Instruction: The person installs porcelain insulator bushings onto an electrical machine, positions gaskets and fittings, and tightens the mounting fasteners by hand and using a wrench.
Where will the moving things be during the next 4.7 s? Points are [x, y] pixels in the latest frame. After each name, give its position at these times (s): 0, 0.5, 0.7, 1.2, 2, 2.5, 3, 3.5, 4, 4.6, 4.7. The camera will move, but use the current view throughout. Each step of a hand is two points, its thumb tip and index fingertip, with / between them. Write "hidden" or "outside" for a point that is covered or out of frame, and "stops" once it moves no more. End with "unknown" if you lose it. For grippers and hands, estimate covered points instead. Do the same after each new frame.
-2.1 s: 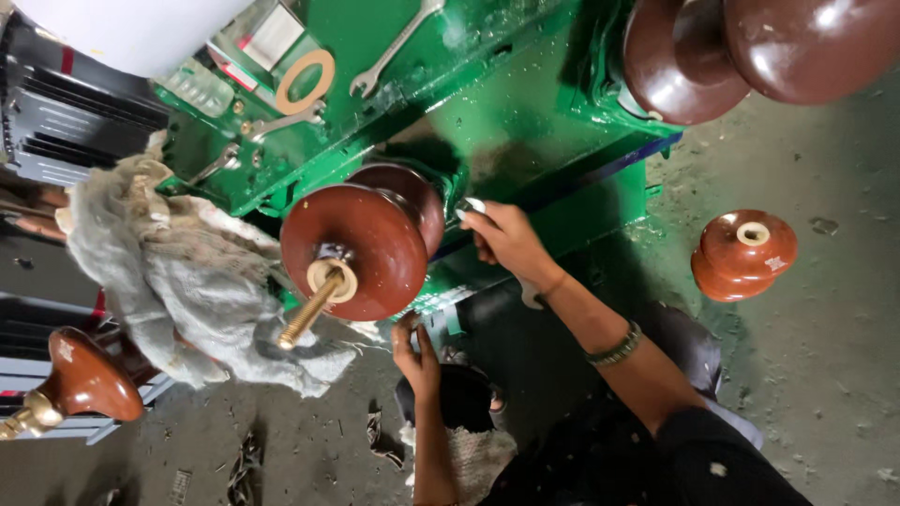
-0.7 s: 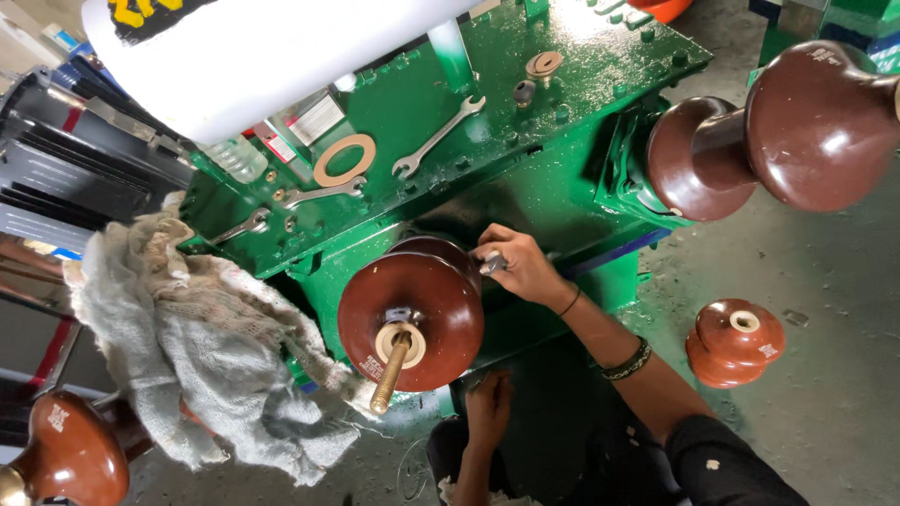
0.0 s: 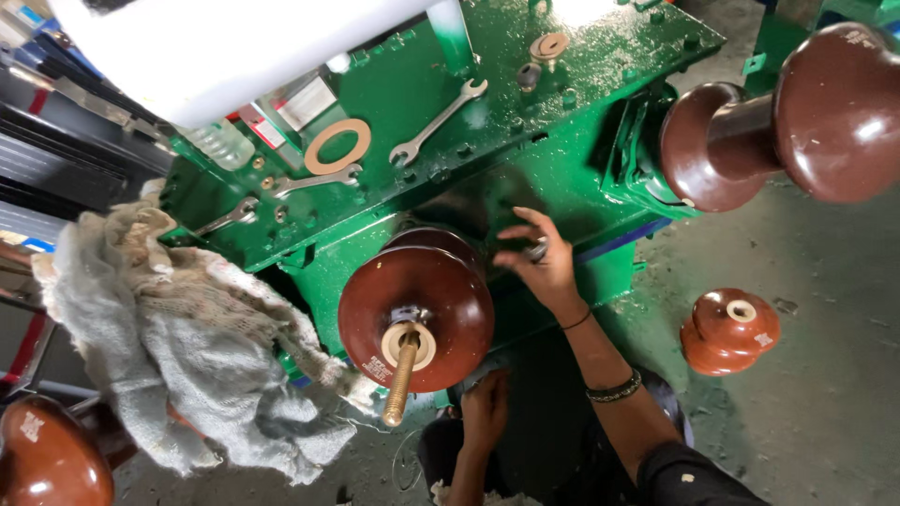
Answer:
silver open-ended wrench: [536, 252] [504, 257] [539, 249] [500, 259] [507, 270] [493, 271] [486, 274] [502, 285] [505, 277] [497, 271] [494, 270]
left hand: [503, 381]/[507, 370] [506, 388]/[511, 376] [510, 389]/[515, 376] [516, 401]/[524, 390] [511, 410]/[521, 395] [522, 403]/[530, 389] [529, 402]/[537, 388] stops
right hand: [493, 256]/[508, 208] [482, 278]/[499, 228] [489, 260]/[514, 214] [481, 278]/[496, 225] [486, 264]/[481, 254] [479, 272]/[472, 248] [460, 280]/[458, 260] [477, 275]/[471, 256] [475, 276]/[474, 256] [471, 277]/[474, 259] [472, 269]/[473, 255]

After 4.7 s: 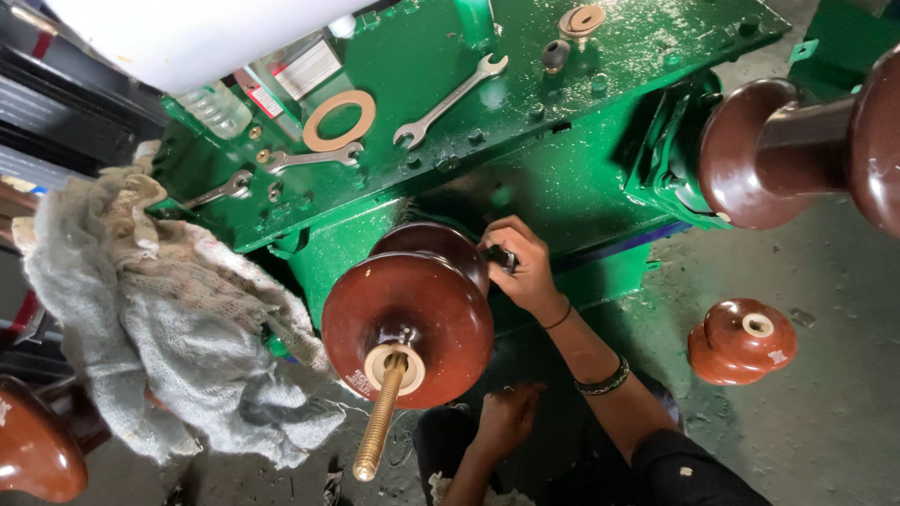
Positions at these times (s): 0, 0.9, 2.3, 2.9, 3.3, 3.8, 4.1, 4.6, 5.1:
silver open-ended wrench: [509, 260] [522, 322] hidden hidden hidden hidden hidden hidden hidden
left hand: [533, 398]/[543, 387] [540, 385]/[516, 344] [606, 403]/[613, 392] [604, 398]/[597, 392] [602, 407]/[595, 408] [601, 406]/[590, 403] [602, 409]/[597, 408] [600, 405]/[597, 402] [602, 412]/[602, 407]
right hand: [484, 257]/[487, 243] [517, 250]/[521, 268] [486, 269]/[491, 242] [491, 247]/[496, 235] [502, 258]/[492, 245] [493, 255]/[496, 246] [501, 264]/[488, 244] [499, 257]/[492, 245] [493, 259]/[495, 245]

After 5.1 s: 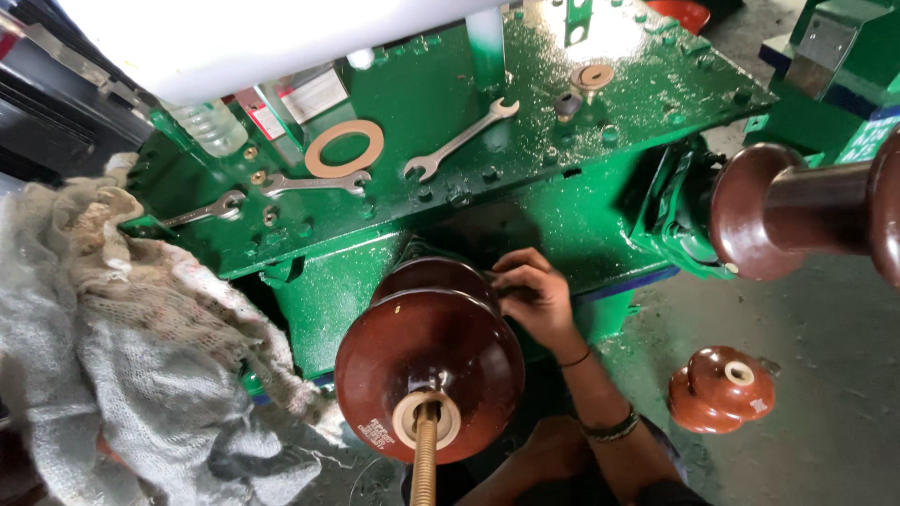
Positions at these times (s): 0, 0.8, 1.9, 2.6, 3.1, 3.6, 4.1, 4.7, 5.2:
right hand: [494, 298]/[497, 284] [499, 305]/[493, 286] [502, 306]/[491, 292] [502, 315]/[492, 282] [491, 306]/[500, 284] [486, 307]/[506, 276] [488, 309]/[503, 279] [487, 306]/[498, 276] [479, 309]/[500, 277]

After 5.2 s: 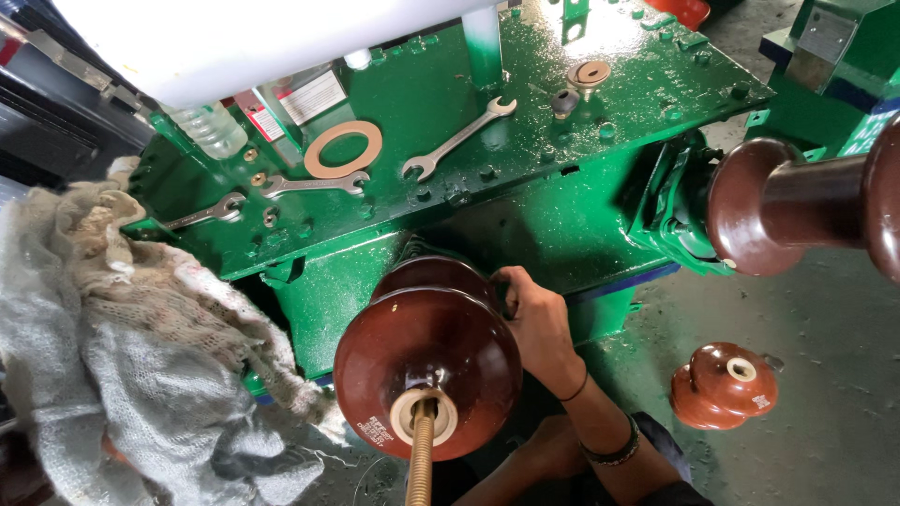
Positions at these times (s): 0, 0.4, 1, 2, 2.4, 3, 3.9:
silver open-ended wrench: hidden hidden hidden [622, 426] [627, 418] [388, 441] [389, 441]
left hand: [597, 449]/[594, 442] [600, 454]/[594, 445] [600, 443]/[593, 441] [617, 446]/[608, 430] [620, 439]/[611, 421] [397, 408]/[405, 417] [353, 427]/[347, 415]
right hand: [475, 307]/[496, 275] [472, 310]/[494, 281] [497, 296]/[496, 277] [284, 205]/[277, 212] [284, 215]/[220, 189] [527, 270]/[517, 234] [447, 441]/[433, 422]

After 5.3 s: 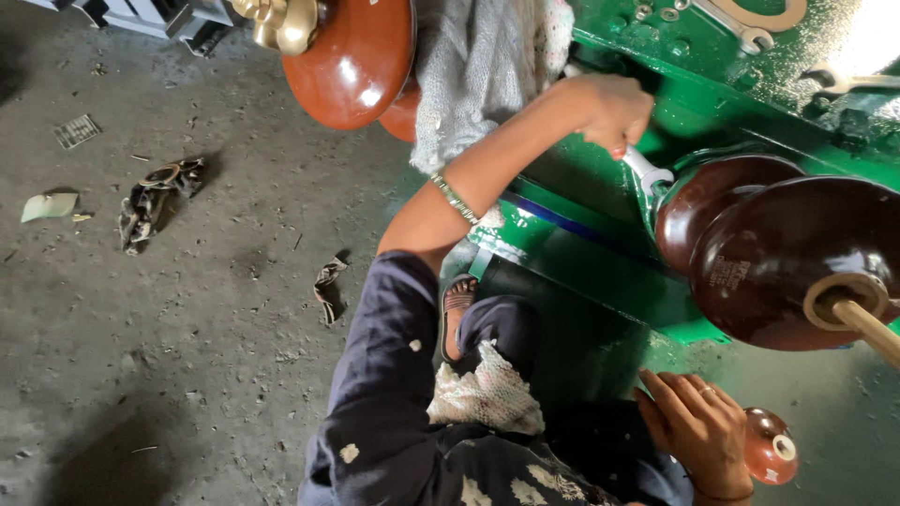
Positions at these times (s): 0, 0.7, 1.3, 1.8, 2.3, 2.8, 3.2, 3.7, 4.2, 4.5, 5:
silver open-ended wrench: [615, 138] [573, 287] [630, 195] [632, 205] [628, 197] [629, 202] [622, 206] stops
left hand: [611, 158]/[612, 149] [603, 287]/[602, 277] [654, 197]/[669, 180] [662, 216]/[660, 194] [663, 206]/[652, 184] [665, 201]/[666, 183] [662, 202]/[665, 185] [667, 197]/[677, 180] [671, 204]/[652, 180] [669, 202]/[665, 190] [666, 201]/[662, 183]
right hand: [638, 389]/[645, 370] [641, 392]/[645, 384] [658, 389]/[661, 380] [632, 323]/[634, 313] [629, 315]/[631, 308] [628, 318]/[631, 308] [627, 317]/[630, 308] [622, 316]/[624, 306] stops

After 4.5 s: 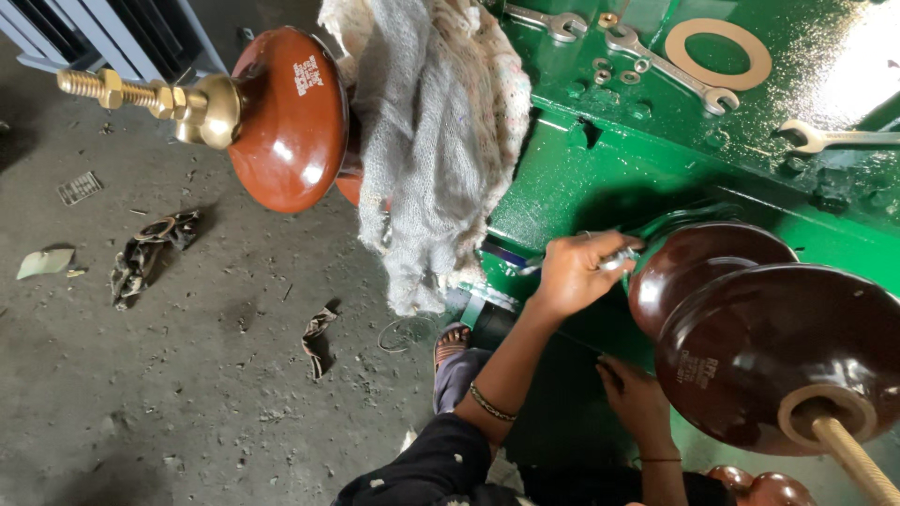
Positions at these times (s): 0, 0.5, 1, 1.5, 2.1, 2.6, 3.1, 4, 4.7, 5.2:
silver open-ended wrench: [584, 263] [584, 260] [585, 261] [581, 267] [575, 263] [590, 272] [533, 357] [585, 221] [601, 208] [618, 302]
left hand: [634, 262]/[628, 250] [632, 260]/[626, 241] [634, 260]/[639, 245] [631, 273]/[637, 234] [633, 270]/[644, 246] [622, 266]/[648, 250] [546, 292]/[552, 302] [623, 248]/[615, 248] [638, 256]/[641, 244] [625, 289]/[617, 287]
right hand: [601, 370]/[604, 359] [599, 371]/[601, 359] [605, 368]/[608, 359] [600, 365]/[604, 358] [603, 365]/[608, 357] [594, 365]/[599, 360] [589, 357]/[593, 353] [577, 356]/[588, 350] [571, 366]/[581, 358] [559, 367]/[565, 350]

